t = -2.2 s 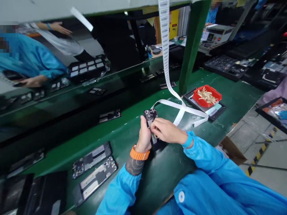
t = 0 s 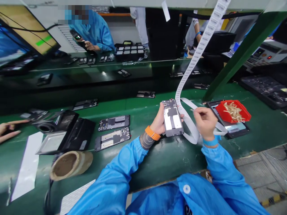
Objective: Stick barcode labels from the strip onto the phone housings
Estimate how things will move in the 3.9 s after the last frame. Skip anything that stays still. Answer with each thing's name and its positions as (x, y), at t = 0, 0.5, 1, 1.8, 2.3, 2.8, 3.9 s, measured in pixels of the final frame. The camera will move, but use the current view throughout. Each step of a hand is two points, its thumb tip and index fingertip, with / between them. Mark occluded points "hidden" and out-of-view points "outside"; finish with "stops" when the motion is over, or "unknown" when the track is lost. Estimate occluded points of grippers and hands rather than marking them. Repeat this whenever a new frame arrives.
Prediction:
black phone housing: (172, 118) (161, 114) (151, 110) (133, 81) (128, 73) stops
black phone housing: (201, 87) (201, 87) (201, 87) (201, 87) (202, 79) (204, 72) (164, 114)
long white barcode label strip: (180, 88) (180, 88) (180, 88) (192, 78) (193, 79) (203, 77) (196, 79)
small barcode label: (192, 110) (151, 129) (155, 128) hidden hidden hidden hidden
right hand: (194, 112)/(196, 114) (149, 128)/(156, 131) (153, 129)/(160, 126) (189, 111)/(187, 111) (189, 116)/(188, 114) (193, 114)/(190, 113) (173, 114)/(170, 112)

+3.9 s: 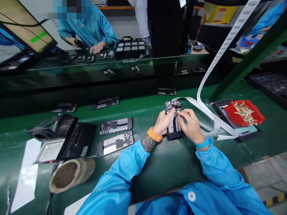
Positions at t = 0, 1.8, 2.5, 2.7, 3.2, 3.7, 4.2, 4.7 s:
black phone housing: (174, 119) (170, 126) (185, 110) (181, 114) (173, 124) (164, 118) (156, 114) (166, 108)
long white barcode label strip: (203, 84) (203, 84) (203, 84) (203, 84) (198, 84) (198, 102) stops
small barcode label: hidden hidden hidden hidden (196, 115) (173, 128) (155, 139) hidden
left hand: (176, 107)/(176, 110) (170, 105)/(184, 113) (195, 92)/(208, 102) (192, 95)/(206, 106) (176, 104)/(196, 114) unknown
right hand: (181, 117)/(178, 115) (174, 124)/(174, 127) (250, 105)/(250, 100) (221, 107)/(219, 104) (200, 116)/(197, 115) (176, 125)/(179, 126) (152, 138)/(158, 139) (172, 123)/(172, 121)

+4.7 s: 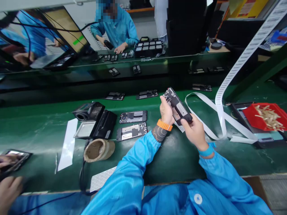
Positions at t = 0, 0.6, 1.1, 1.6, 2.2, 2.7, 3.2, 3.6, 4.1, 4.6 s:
black phone housing: (178, 106) (159, 75) (147, 69) stops
black phone housing: (202, 87) (202, 87) (202, 87) (210, 76) (192, 117) (184, 115) (187, 121) (182, 115) (191, 121) (204, 112)
long white barcode label strip: (220, 94) (223, 78) (236, 78) (224, 82) (219, 88) stops
left hand: (160, 97)/(171, 99) (165, 75)/(166, 75) (193, 71)/(189, 69) (199, 88)/(197, 80) (190, 120)/(189, 109) (189, 105)/(188, 107) (190, 106)/(194, 110) (172, 98)/(189, 108) (183, 103)/(196, 113) (191, 94)/(204, 106)
right hand: (184, 119)/(185, 117) (214, 113)/(211, 112) (212, 115)/(208, 114) (214, 113)/(210, 114) (193, 109)/(191, 112) (192, 116)/(188, 112) (192, 117)/(191, 119) (192, 121)/(193, 125) (188, 119)/(185, 119) (231, 120)/(229, 124)

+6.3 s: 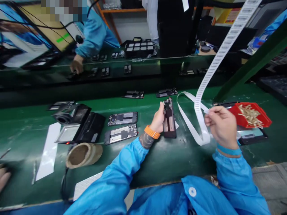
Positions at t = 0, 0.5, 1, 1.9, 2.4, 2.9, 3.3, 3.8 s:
black phone housing: (169, 118) hidden hidden (164, 122) (164, 124) (173, 121) (176, 122) (179, 121)
small barcode label: (206, 113) (162, 129) hidden hidden hidden hidden hidden hidden
small white sticker sheet: (176, 125) (176, 125) (176, 125) (181, 123) (181, 123) (178, 119) (176, 116) (176, 116)
right hand: (204, 113)/(206, 113) (161, 127)/(167, 129) (177, 116)/(180, 118) (182, 116)/(183, 116) (184, 116)/(183, 119) (175, 117)/(177, 120) (174, 118)/(177, 119) (175, 119)/(177, 120)

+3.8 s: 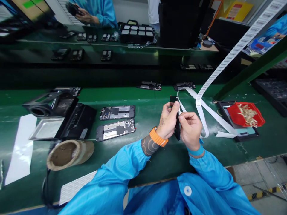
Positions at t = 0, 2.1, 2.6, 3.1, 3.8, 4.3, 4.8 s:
black phone housing: (176, 117) (134, 58) stops
black phone housing: (185, 85) hidden hidden (192, 67) (184, 114) (183, 115) (182, 119)
long white barcode label strip: (203, 90) (215, 74) (214, 82) (216, 79) (212, 86) stops
right hand: (179, 116)/(182, 117) (208, 110)/(206, 113) (201, 111)/(199, 114) (206, 110)/(203, 113) (185, 112)/(184, 108) (185, 114)/(184, 109) (184, 117)/(181, 111)

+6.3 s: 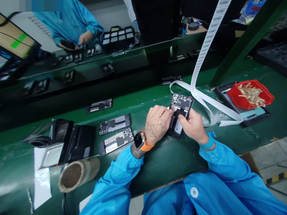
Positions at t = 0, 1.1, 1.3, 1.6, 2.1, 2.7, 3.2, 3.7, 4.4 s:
black phone housing: (179, 115) (180, 114) (175, 117) (174, 120) (174, 120) (170, 121) (170, 119) (171, 120) (185, 106)
long white barcode label strip: (194, 78) (194, 78) (194, 78) (194, 78) (194, 78) (194, 78) (194, 78) (199, 73) (189, 61)
left hand: (171, 113)/(172, 114) (147, 103)/(148, 104) (171, 110)/(174, 104) (176, 120)/(176, 108) (164, 103)/(180, 106) (162, 102)/(178, 105) (160, 101)/(176, 104) (165, 103)/(178, 106) (188, 92)/(196, 98)
right hand: (179, 115)/(177, 113) (181, 111)/(180, 108) (177, 114)/(176, 106) (176, 115)/(175, 108) (181, 109)/(182, 102) (182, 108)/(182, 105) (179, 112)/(177, 109) (199, 95)/(196, 95) (199, 97)/(198, 96)

